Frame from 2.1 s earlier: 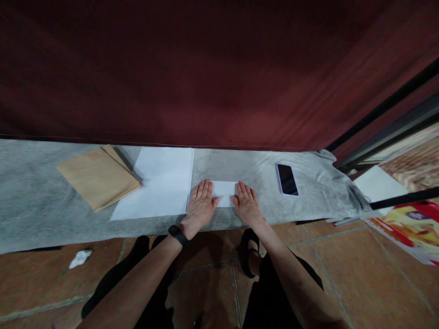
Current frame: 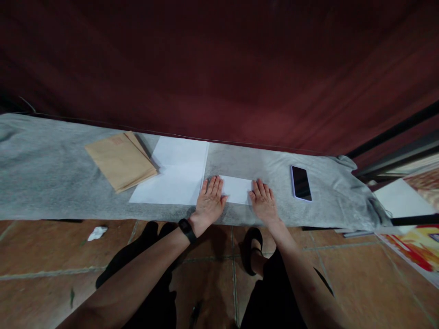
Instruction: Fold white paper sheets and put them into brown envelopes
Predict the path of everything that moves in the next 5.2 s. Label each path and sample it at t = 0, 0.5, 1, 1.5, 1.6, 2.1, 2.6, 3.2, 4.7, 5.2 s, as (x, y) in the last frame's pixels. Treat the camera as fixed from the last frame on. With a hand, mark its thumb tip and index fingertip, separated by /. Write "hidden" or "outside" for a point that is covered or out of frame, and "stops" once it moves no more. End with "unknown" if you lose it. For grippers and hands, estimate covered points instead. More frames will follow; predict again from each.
brown envelope: (119, 162) (119, 162) (119, 162) (114, 158) (114, 159) (116, 160) (167, 175) (202, 196) (213, 190) (198, 182)
left hand: (226, 197)/(222, 181) (225, 196)/(222, 182) (204, 184)/(199, 170) (141, 181)/(142, 177) (139, 180)/(139, 181) (146, 180)/(144, 180) (200, 191)/(202, 194) (214, 211)/(218, 175) (216, 206)/(226, 177) (204, 196)/(209, 166)
right hand: (252, 194)/(254, 182) (242, 197)/(244, 183) (246, 196)/(247, 184) (244, 193)/(246, 183) (244, 193)/(245, 183) (244, 193)/(246, 184) (224, 192)/(220, 184) (233, 197)/(229, 193) (240, 188)/(236, 186) (250, 183)/(253, 184)

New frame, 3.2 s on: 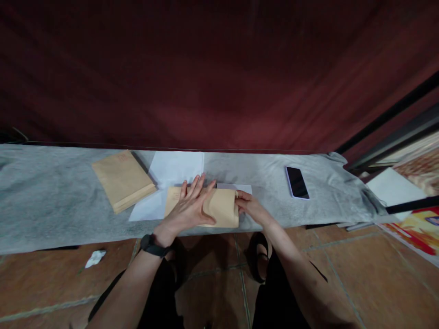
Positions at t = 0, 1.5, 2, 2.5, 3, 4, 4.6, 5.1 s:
folded white paper sheet: (235, 188) (235, 188) (235, 188) (234, 197) (243, 183) hidden hidden hidden
brown envelope: (202, 207) (213, 199) (198, 193) (194, 195) (194, 195) (210, 193) (213, 193) (230, 173)
left hand: (216, 221)/(217, 185) (217, 215)/(224, 186) (205, 206)/(207, 176) (200, 208)/(202, 177) (200, 208)/(202, 177) (215, 209)/(220, 178) (218, 209)/(223, 179) (222, 190)/(211, 178)
right hand: (232, 204)/(229, 200) (239, 194)/(235, 193) (249, 189)/(251, 189) (243, 197)/(249, 195) (256, 182)/(258, 183) (234, 194)/(233, 196) (239, 192)/(241, 190) (248, 190)/(247, 186)

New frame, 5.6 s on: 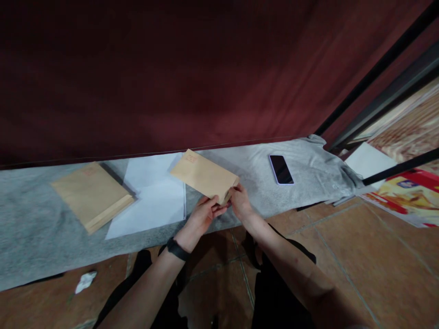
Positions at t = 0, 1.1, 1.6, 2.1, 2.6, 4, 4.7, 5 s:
brown envelope: (205, 175) (213, 182) stops
left hand: (220, 197)/(218, 194) (216, 190)/(217, 181) (225, 178)/(227, 168) (223, 209)/(225, 194) (226, 228)/(226, 205) (205, 207)/(209, 205) (205, 212)/(207, 209) (203, 208)/(202, 201)
right hand: (227, 189)/(226, 185) (221, 201)/(217, 192) (225, 199)/(217, 193) (230, 195)/(222, 191) (220, 195)/(216, 183) (223, 204)/(218, 205) (216, 220)/(213, 208) (220, 219)/(216, 207)

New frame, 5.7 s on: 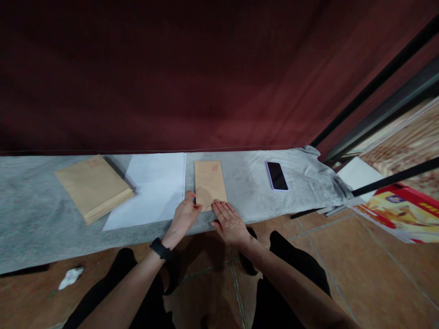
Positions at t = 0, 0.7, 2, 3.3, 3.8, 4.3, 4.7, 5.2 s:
brown envelope: (210, 184) (211, 183) (212, 184) (210, 172) (213, 184) stops
left hand: (198, 206)/(196, 197) (221, 210)/(221, 196) (218, 222)/(216, 204) (206, 189)/(208, 195) (211, 203)/(208, 205) (222, 212)/(223, 203) (229, 187)/(228, 177) (223, 191)/(224, 180)
right hand: (213, 224)/(212, 206) (218, 228)/(217, 209) (221, 225)/(221, 207) (229, 194)/(224, 192) (216, 210)/(210, 200) (216, 224)/(214, 208) (216, 227)/(214, 208) (219, 221)/(215, 207)

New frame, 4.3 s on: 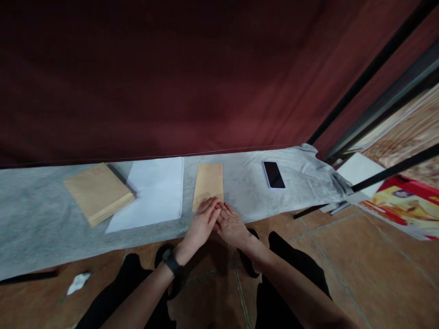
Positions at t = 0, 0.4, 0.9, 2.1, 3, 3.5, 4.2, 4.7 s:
left hand: (218, 211)/(219, 203) (225, 188)/(225, 178) (220, 192)/(221, 182) (222, 230)/(217, 207) (216, 222)/(212, 203) (208, 221)/(203, 204) (220, 223)/(216, 204) (219, 224)/(217, 205)
right hand: (213, 224)/(211, 209) (213, 227)/(211, 208) (216, 221)/(212, 208) (222, 200)/(221, 203) (215, 204)/(216, 196) (212, 215)/(215, 198) (210, 194)/(209, 184) (207, 176)/(210, 166)

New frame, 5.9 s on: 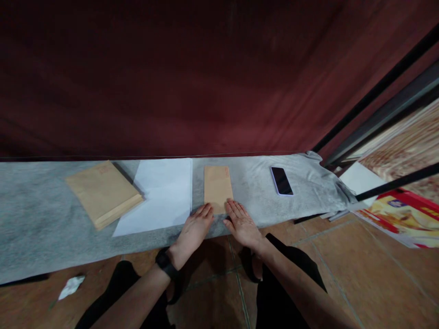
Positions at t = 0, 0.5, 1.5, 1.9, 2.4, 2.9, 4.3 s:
brown envelope: (218, 188) (218, 187) (219, 176) (215, 182) (220, 184) (224, 176) (253, 170)
left hand: (212, 219)/(215, 211) (209, 216)/(217, 211) (228, 200)/(224, 201) (229, 205)/(224, 202) (225, 206)/(217, 200) (225, 203)/(217, 194) (225, 197)/(222, 192)
right hand: (225, 221)/(226, 204) (235, 201)/(231, 195) (227, 200)/(226, 201) (230, 196)/(228, 200) (238, 194)/(240, 197) (235, 197)/(234, 197) (260, 187)/(265, 190)

